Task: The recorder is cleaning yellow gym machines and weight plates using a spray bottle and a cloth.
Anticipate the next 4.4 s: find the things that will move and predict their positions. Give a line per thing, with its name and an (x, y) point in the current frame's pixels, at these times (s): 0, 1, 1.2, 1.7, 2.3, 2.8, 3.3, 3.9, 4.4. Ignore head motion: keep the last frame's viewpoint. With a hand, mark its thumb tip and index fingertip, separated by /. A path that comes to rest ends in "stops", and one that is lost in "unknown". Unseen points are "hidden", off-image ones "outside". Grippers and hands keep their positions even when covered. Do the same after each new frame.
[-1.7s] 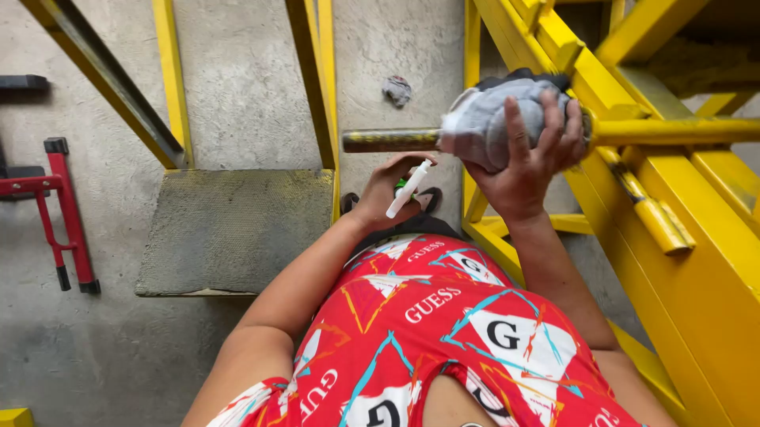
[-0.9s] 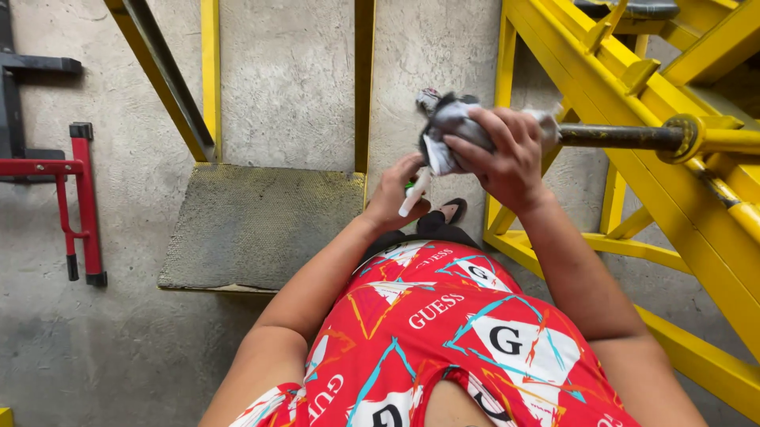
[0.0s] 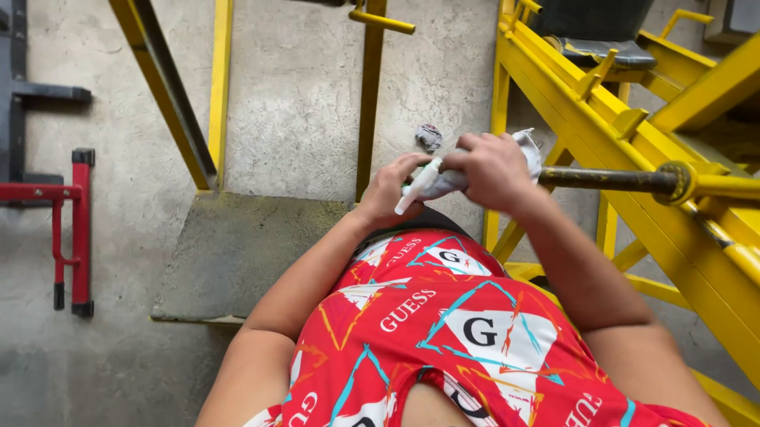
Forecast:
green spray bottle with white nozzle: (414, 189) (511, 253) (544, 249) (621, 247) (624, 252) (712, 319) (707, 352) (752, 423) outside
grey cleaning cloth with dark edge: (475, 170) (592, 173) (614, 180) (689, 163) outside outside outside outside outside
left hand: (422, 201)/(430, 158) (520, 259)/(560, 224) (554, 253)/(591, 218) (633, 249)/(679, 218) (625, 263)/(659, 243) (717, 336)/outside (720, 367)/outside outside outside
right hand: (461, 192)/(445, 177) (580, 183)/(590, 160) (609, 195)/(621, 176) (666, 180)/(702, 160) (752, 260)/outside outside outside outside outside

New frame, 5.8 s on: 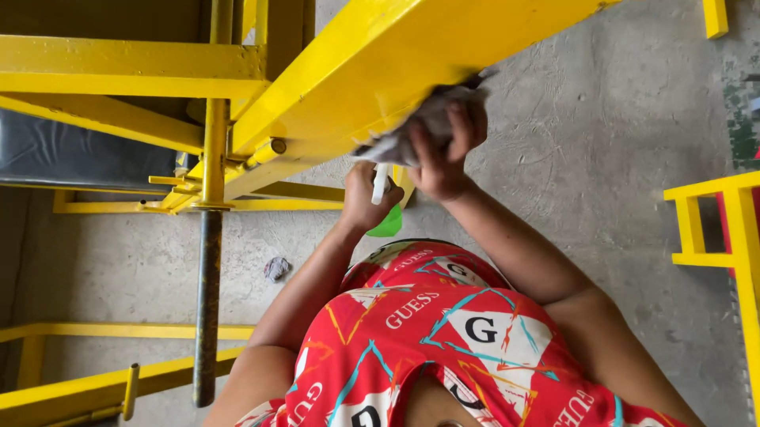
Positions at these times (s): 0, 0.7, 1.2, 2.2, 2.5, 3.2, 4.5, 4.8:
green spray bottle with white nozzle: (382, 200) (384, 215) (396, 202) (469, 194) (483, 171) (466, 114) outside outside
grey cleaning cloth with dark edge: (422, 125) (469, 126) (428, 150) (462, 117) (460, 107) (423, 49) outside outside
left hand: (397, 191)/(385, 177) (398, 209)/(400, 173) (404, 188)/(392, 155) (479, 185)/(449, 158) (493, 162)/(467, 142) (466, 96)/(441, 79) outside outside
right hand: (406, 145)/(414, 123) (454, 137)/(472, 110) (444, 128)/(421, 123) (471, 137)/(465, 92) (465, 94)/(453, 60) (447, 52)/(425, 64) outside outside

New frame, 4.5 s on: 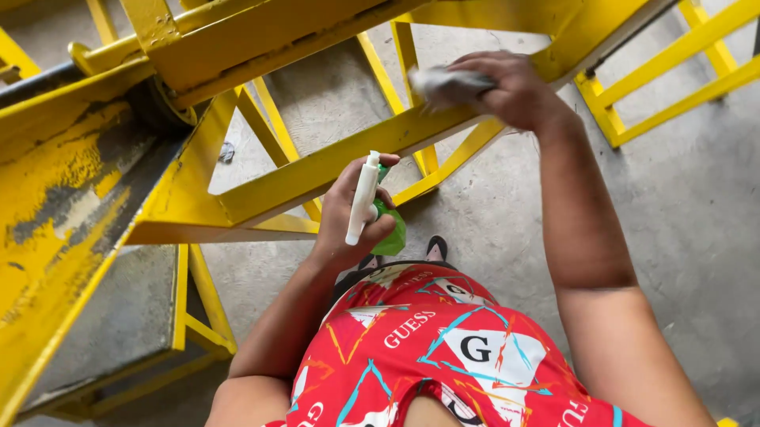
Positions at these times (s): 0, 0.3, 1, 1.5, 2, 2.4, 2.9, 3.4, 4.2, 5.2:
green spray bottle with white nozzle: (373, 213) (412, 192) (440, 213) (487, 187) (384, 234) (322, 275) (287, 287) (346, 241) (406, 224) (330, 277)
grey cleaning cloth with dark edge: (451, 87) (434, 103) (444, 108) (516, 40) (412, 98) (256, 221) (252, 189) (372, 114) (366, 143) (280, 201)
left hand: (390, 220)/(389, 162) (427, 186)/(418, 130) (456, 187)/(427, 159) (515, 168)/(495, 131) (397, 210)/(371, 178) (321, 246)/(284, 227) (296, 267)/(277, 233) (361, 235)/(359, 199) (417, 209)/(405, 172) (332, 257)/(300, 235)
right hand: (469, 95)/(451, 72) (453, 116)/(432, 95) (480, 107)/(451, 93) (526, 69)/(515, 51) (424, 118)/(407, 98) (284, 233)/(237, 225) (247, 219)/(221, 192) (377, 124)/(361, 115) (386, 151)/(359, 129) (296, 237)/(271, 227)

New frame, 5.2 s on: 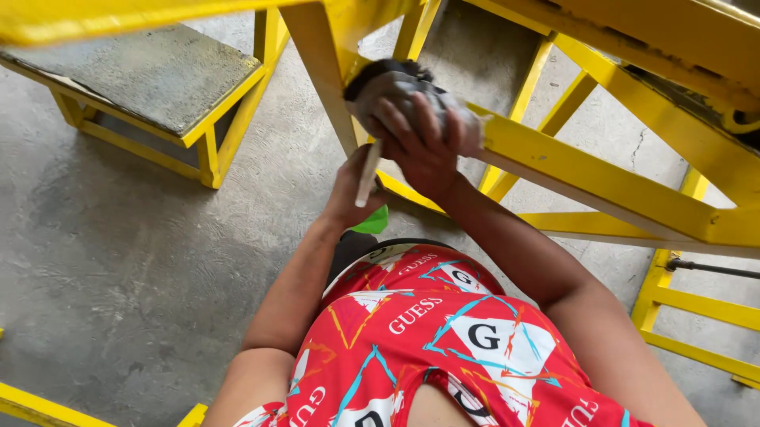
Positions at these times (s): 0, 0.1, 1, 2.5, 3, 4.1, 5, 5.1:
green spray bottle with white nozzle: (369, 199) (351, 190) hidden (444, 196) (607, 276) (617, 276) (616, 312) (631, 325)
grey cleaning cloth with dark edge: (401, 104) (384, 96) hidden (596, 177) (759, 220) (738, 260) (698, 287) (711, 327)
left hand: (385, 187)/(382, 146) (364, 179)/(358, 148) (280, 156)/(289, 123) (451, 208)/(481, 184) (610, 286)/(660, 263) (638, 288)/(673, 259) (631, 324)/(669, 301) (648, 339)/(675, 319)
right hand: (382, 143)/(374, 117) (353, 133)/(347, 104) (265, 92)/(248, 68) (582, 202)/(582, 187) (731, 249)/outside (756, 263)/(757, 247) (700, 309)/(706, 299) (721, 323)/(723, 312)

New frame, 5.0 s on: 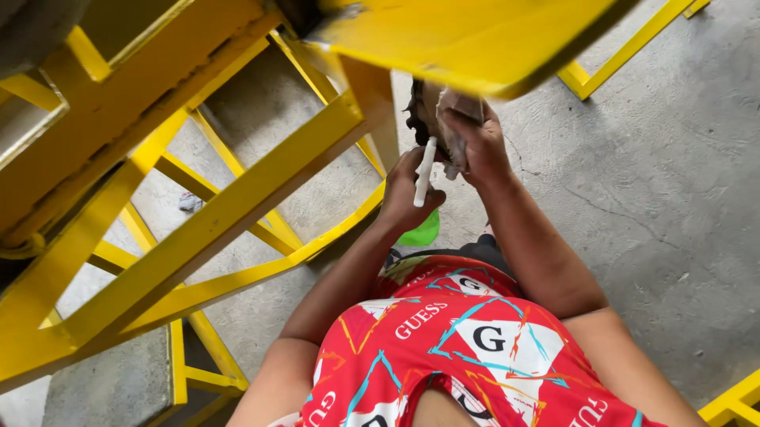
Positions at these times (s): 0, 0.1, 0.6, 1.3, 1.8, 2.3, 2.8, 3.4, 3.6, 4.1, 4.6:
green spray bottle with white nozzle: (422, 202) (448, 189) (584, 127) (630, 32) outside outside outside outside outside outside outside
grey cleaning cloth with dark edge: (439, 116) (484, 123) (619, 11) outside outside outside outside outside outside outside outside
left hand: (440, 193)/(434, 152) (468, 182)/(462, 148) (610, 112)/(603, 73) (672, 23)/outside outside outside outside outside outside outside outside
right hand: (459, 126)/(457, 113) (482, 115)/(477, 104) (625, 40)/(617, 21) outside outside outside outside outside outside outside outside

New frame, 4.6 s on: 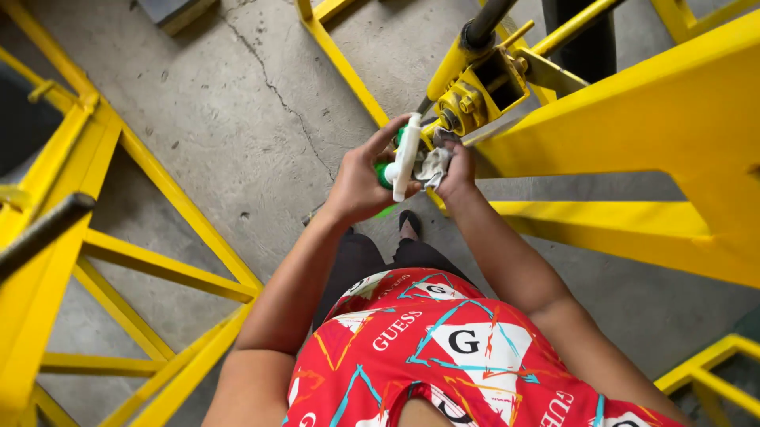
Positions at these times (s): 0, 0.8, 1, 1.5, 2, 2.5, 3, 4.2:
green spray bottle with white nozzle: (389, 176) (389, 121) (389, 124) (393, 153) (417, 175) (436, 180) (442, 202) (560, 278)
grey cleaning cloth with dark edge: (433, 160) (468, 114) (458, 132) (474, 132) (538, 145) (587, 172) (561, 186) (741, 230)
left hand: (418, 189)/(409, 114) (401, 139)/(426, 80) (399, 141)/(433, 82) (408, 174)/(441, 104) (435, 194)/(462, 125) (451, 203)/(481, 133) (455, 224)/(486, 166) (583, 300)/(596, 216)
right hand: (444, 147)/(439, 138) (443, 151)/(459, 113) (445, 150)/(472, 130) (424, 148)/(455, 128) (508, 156)/(527, 141) (545, 165)/(607, 193) (587, 183)/(599, 162) (648, 244)/(712, 246)

